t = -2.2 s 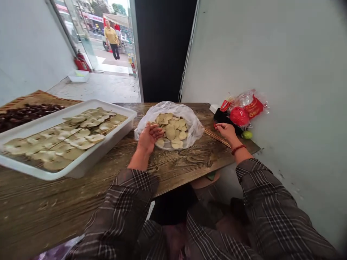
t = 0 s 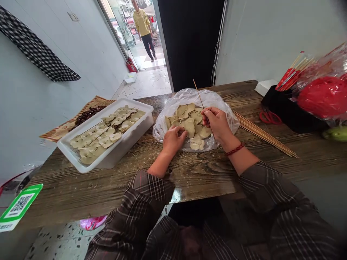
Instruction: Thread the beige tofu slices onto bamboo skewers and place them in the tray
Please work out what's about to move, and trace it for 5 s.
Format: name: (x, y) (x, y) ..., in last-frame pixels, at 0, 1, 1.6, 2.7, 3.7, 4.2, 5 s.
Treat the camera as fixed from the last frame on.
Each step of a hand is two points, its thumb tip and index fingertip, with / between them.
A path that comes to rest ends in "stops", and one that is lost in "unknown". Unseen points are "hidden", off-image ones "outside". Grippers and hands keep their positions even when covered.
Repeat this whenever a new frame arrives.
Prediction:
bamboo skewer: (200, 97) (200, 102) (198, 100) (175, 134) stops
beige tofu slice: hidden (182, 128) (185, 123) (164, 123) stops
left hand: (187, 133)/(186, 134) (190, 133)/(186, 129) (187, 126)/(181, 127) (164, 125)/(165, 122) (163, 124)/(163, 123) (165, 125)/(165, 124) (163, 124)/(162, 124)
right hand: (202, 109)/(202, 115) (203, 113)/(200, 117) (203, 115)/(199, 113) (188, 140)/(180, 138) stops

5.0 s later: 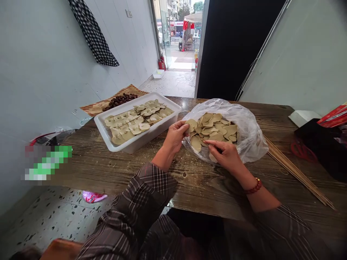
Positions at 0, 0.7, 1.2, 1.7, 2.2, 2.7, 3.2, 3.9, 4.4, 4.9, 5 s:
bamboo skewer: (199, 136) (200, 137) (202, 140) (205, 140) (203, 138) (208, 126) (211, 125) (210, 126) (210, 125) (204, 132) (201, 134)
beige tofu slice: (191, 125) (194, 127) (195, 128) (202, 132) (197, 126) (207, 129) (209, 128) (209, 129) (209, 129) (203, 135) (201, 137)
beige tofu slice: hidden hidden hidden hidden hidden (196, 143) (196, 143) (197, 144) (199, 141) (190, 125) (188, 124)
left hand: (192, 125)/(190, 125) (194, 127)/(193, 128) (197, 129)/(195, 128) (201, 129)/(200, 126) (200, 128)/(200, 127) (199, 132)/(200, 131) (195, 142)/(195, 137) (197, 140)/(197, 143) (196, 134)/(195, 135) (186, 124)/(183, 122) (185, 123)/(180, 123)
right hand: (209, 146)/(203, 144) (209, 147)/(202, 144) (208, 145)/(203, 145) (210, 143)/(207, 147) (208, 144)/(204, 145) (216, 139)/(211, 138) (217, 137)/(212, 138) (217, 138)/(212, 138) (216, 138)/(212, 138) (212, 143)/(208, 142) (210, 145)/(206, 146)

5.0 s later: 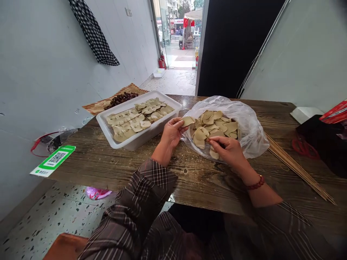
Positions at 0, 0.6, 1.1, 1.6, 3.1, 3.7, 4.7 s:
beige tofu slice: (188, 121) (184, 116) (187, 118) (190, 121) (189, 121) (194, 124) (195, 135)
left hand: (185, 121)/(181, 120) (182, 118)/(178, 116) (186, 119)/(181, 119) (189, 120)/(184, 121) (188, 120)/(183, 121) (194, 121)/(193, 122) (193, 124)/(197, 121)

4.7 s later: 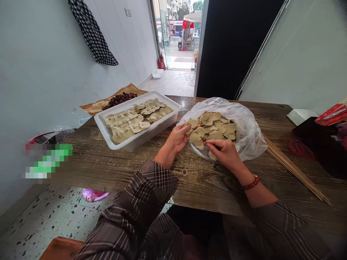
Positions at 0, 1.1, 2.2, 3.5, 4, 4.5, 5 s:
bamboo skewer: (200, 136) (212, 118) (210, 119) (198, 133) stops
beige tofu slice: (198, 141) (214, 131) (212, 137) (204, 138) stops
beige tofu slice: (194, 136) (209, 121) (210, 130) (198, 130) stops
beige tofu slice: hidden (198, 140) (196, 130) (182, 117) (186, 119) (185, 120) (186, 123)
left hand: (192, 125)/(196, 122) (197, 131)/(198, 130) (193, 128)/(189, 129) (180, 117)/(177, 117) (185, 119)/(182, 119) (181, 120)/(179, 121) (185, 122)/(182, 122)
right hand: (207, 145)/(204, 145) (220, 135)/(216, 135) (218, 136)/(214, 136) (210, 145)/(206, 148) stops

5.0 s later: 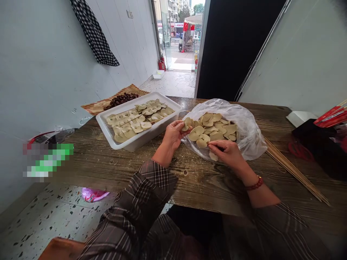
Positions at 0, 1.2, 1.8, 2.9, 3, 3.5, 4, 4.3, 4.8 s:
bamboo skewer: (199, 134) (202, 132) (201, 135) (215, 118) (215, 117) (207, 129) (201, 133) stops
beige tofu slice: (205, 139) (206, 136) (202, 138) (217, 137) (216, 137) (212, 140) (209, 142) stops
beige tofu slice: (199, 131) (202, 129) (199, 135) (215, 128) (215, 128) (208, 134) (203, 137) stops
beige tofu slice: (188, 123) (193, 126) (193, 130) (212, 121) (212, 121) (203, 129) (197, 132) stops
beige tofu slice: hidden hidden hidden (195, 132) (195, 132) (189, 123) (185, 120) stops
left hand: (186, 123)/(183, 122) (191, 121)/(190, 122) (193, 122)/(192, 122) (198, 136)/(198, 132) (197, 135)/(198, 133) (189, 123)/(186, 123) (184, 122)/(181, 120) stops
right hand: (210, 146)/(206, 148) (211, 143)/(208, 144) (210, 144)/(207, 146) (223, 134)/(219, 133) (222, 134)/(218, 134) (218, 140)/(214, 140) (217, 146)/(213, 147) stops

